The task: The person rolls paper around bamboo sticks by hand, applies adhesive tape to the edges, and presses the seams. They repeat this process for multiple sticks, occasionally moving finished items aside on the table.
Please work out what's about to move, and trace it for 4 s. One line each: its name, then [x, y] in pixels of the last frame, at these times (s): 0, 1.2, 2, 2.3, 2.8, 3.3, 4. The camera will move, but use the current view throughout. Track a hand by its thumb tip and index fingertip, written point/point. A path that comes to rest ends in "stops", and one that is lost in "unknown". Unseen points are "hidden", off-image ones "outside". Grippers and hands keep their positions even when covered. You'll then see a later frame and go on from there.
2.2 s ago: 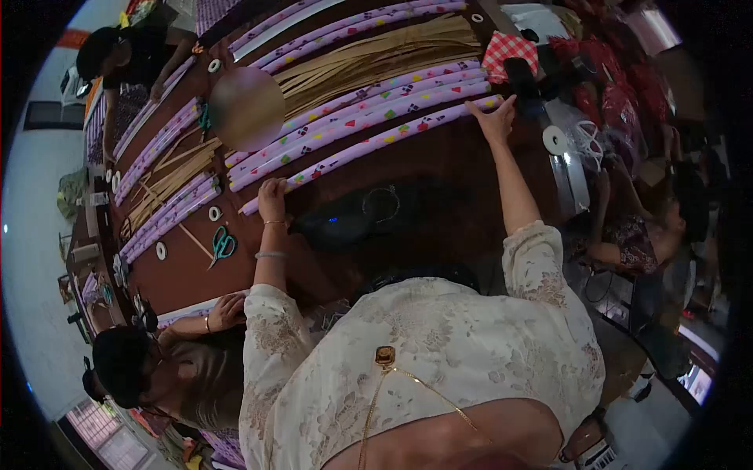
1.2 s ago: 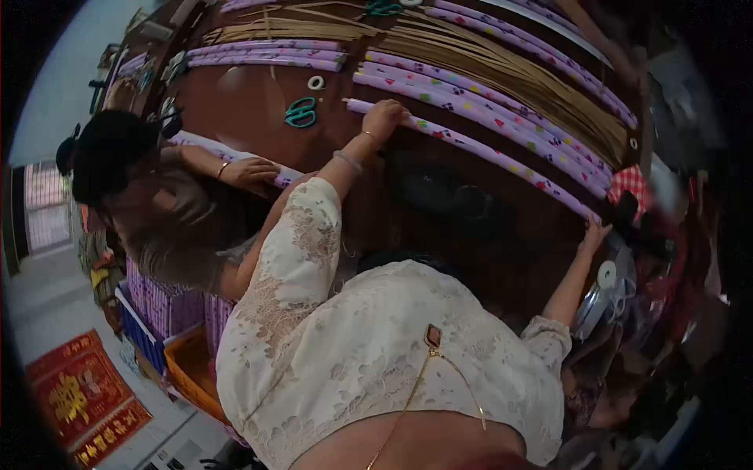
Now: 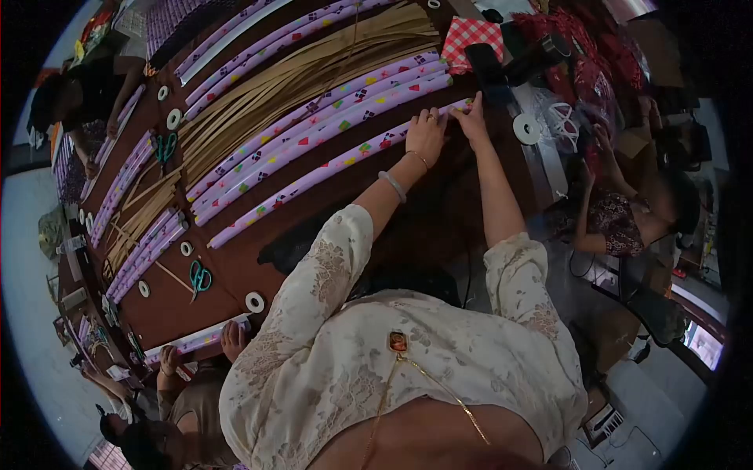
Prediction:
left hand: [446, 139]/[445, 116] [411, 130]/[399, 128] [396, 139]/[394, 125] [353, 168]/[351, 143] [346, 165]/[344, 152] stops
right hand: [448, 108]/[479, 91] [450, 107]/[481, 93] [447, 107]/[481, 91] [446, 107]/[479, 91] [448, 115]/[467, 115] [413, 131]/[411, 141] [418, 129]/[413, 137]

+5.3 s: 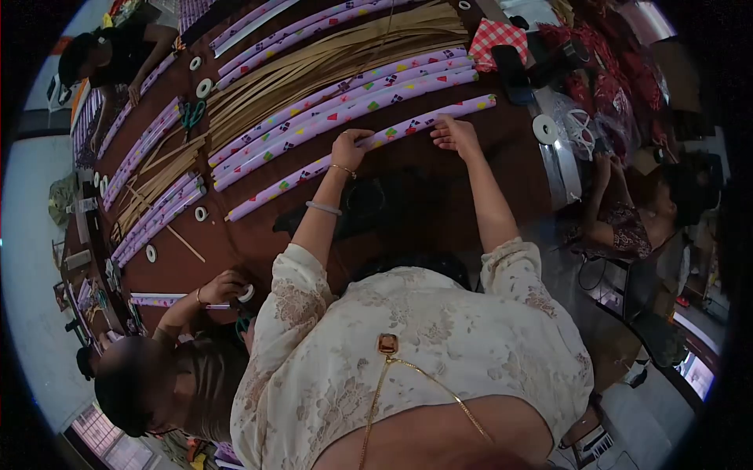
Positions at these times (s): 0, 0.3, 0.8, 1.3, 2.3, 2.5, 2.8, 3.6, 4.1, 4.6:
purple patterned paper roll: [369, 142] [368, 142] [361, 146] [357, 148] [345, 151] [343, 150] [344, 150] [343, 151] [343, 151] [353, 146]
left hand: [371, 145]/[371, 133] [371, 144]/[371, 133] [374, 141]/[374, 132] [362, 141]/[363, 126] [279, 188]/[273, 181] stops
right hand: [440, 115]/[438, 126] [474, 105]/[473, 113] [477, 107]/[481, 108] [385, 141]/[377, 126] [334, 170]/[309, 156] [333, 166]/[311, 161] [335, 167]/[312, 165] [352, 163]/[330, 154] [387, 147]/[373, 135] [371, 156]/[359, 137]

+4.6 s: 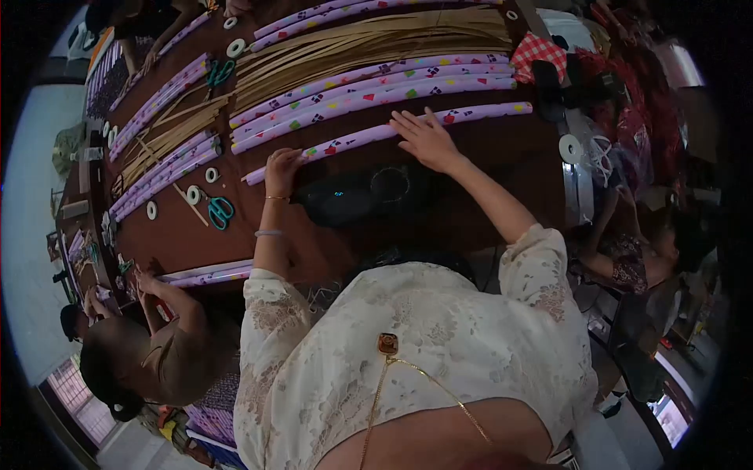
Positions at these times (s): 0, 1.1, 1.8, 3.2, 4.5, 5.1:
purple patterned paper roll: [386, 130] [388, 131] [387, 131] [385, 131] [365, 136] [373, 133]
left hand: [302, 160]/[298, 152] [304, 163]/[298, 155] [304, 163]/[298, 155] [304, 163]/[299, 155] [274, 169]/[253, 171] [252, 179]/[252, 180]
right hand: [403, 144]/[394, 122] [473, 113]/[484, 120] [475, 114]/[484, 121] [472, 116]/[474, 119] [418, 125]/[416, 114] [420, 126]/[418, 113]

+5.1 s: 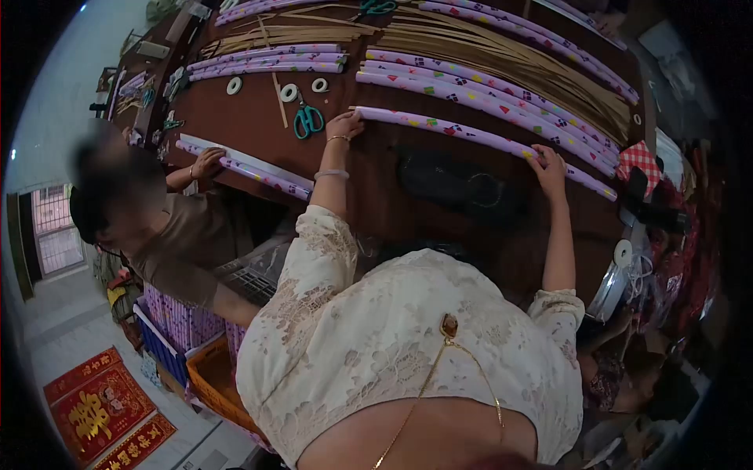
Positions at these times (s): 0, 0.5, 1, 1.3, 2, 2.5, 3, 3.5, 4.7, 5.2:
purple patterned paper roll: [492, 140] [498, 121] [497, 129] [498, 130] [544, 222] [552, 117] [508, 83] stops
purple patterned paper roll: [501, 96] [501, 96] [501, 96] [501, 96] [500, 105] [490, 158] [476, 152] [481, 155] [493, 157] [502, 163]
left hand: [358, 111]/[356, 112] [359, 87]/[360, 87] [371, 115]/[368, 109] [415, 97]/[418, 90] [450, 105]/[461, 92] [441, 149]/[450, 138] [441, 152]/[449, 142] [443, 150]/[451, 142] [445, 146]/[451, 137] [449, 154]/[458, 143]
right hand: [532, 159]/[536, 148] [539, 147]/[543, 131] [544, 168]/[551, 158] [542, 157]/[548, 142] [599, 267]/[611, 259] [593, 172]/[602, 160] [545, 113]/[548, 98] [543, 112]/[546, 98] [538, 188]/[541, 179] [546, 197]/[550, 185]

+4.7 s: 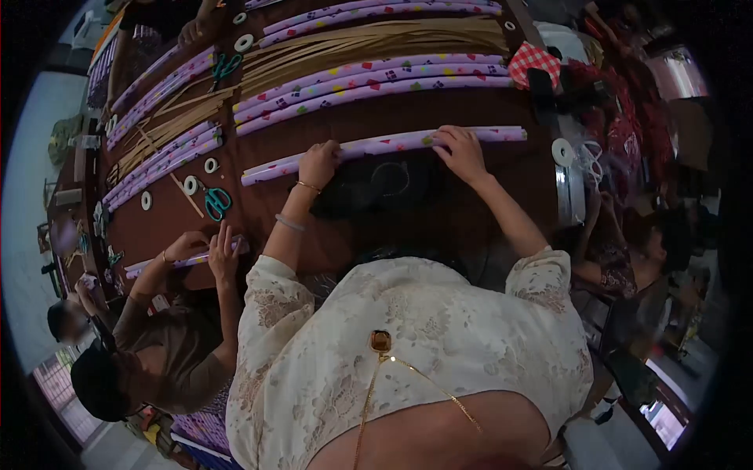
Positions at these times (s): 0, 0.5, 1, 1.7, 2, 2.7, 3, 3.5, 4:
white tape roll: [562, 152] [562, 152] [562, 152] [562, 152] [562, 152] [561, 151] [546, 149] [453, 148] [436, 153]
left hand: [336, 159]/[337, 149] [343, 165]/[345, 151] [341, 163]/[342, 148] [326, 159]/[328, 155] [330, 163]/[331, 152] [328, 166]/[331, 150] [341, 159]/[343, 147] [434, 159]/[436, 145] [423, 163]/[416, 156]
right hand: [439, 147]/[437, 136] [454, 149]/[450, 136] [448, 145]/[446, 130] [495, 150]/[497, 141] [554, 168]/[566, 162] [553, 161]/[560, 152] [542, 163]/[543, 151] [450, 173]/[457, 155] [438, 180]/[443, 159]

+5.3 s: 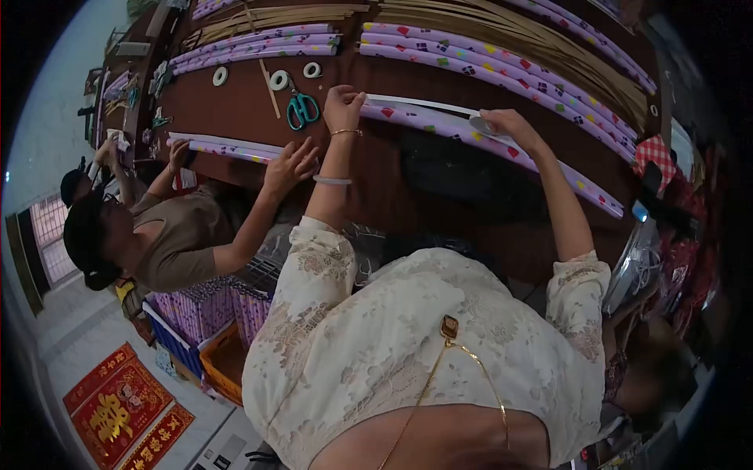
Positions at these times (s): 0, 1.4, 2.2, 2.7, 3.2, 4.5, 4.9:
purple patterned paper roll: [489, 137] [481, 149] [482, 143] [490, 151] stops
white tape roll: [484, 125] [472, 133] [481, 128] [561, 166] [581, 176] [575, 175] [573, 174]
right hand: [483, 112]/[497, 130] [461, 133]/[475, 138] [467, 126]/[489, 142] [554, 163]/[564, 170] [569, 174]/[586, 177] [562, 175]/[580, 179] [561, 174]/[578, 178]

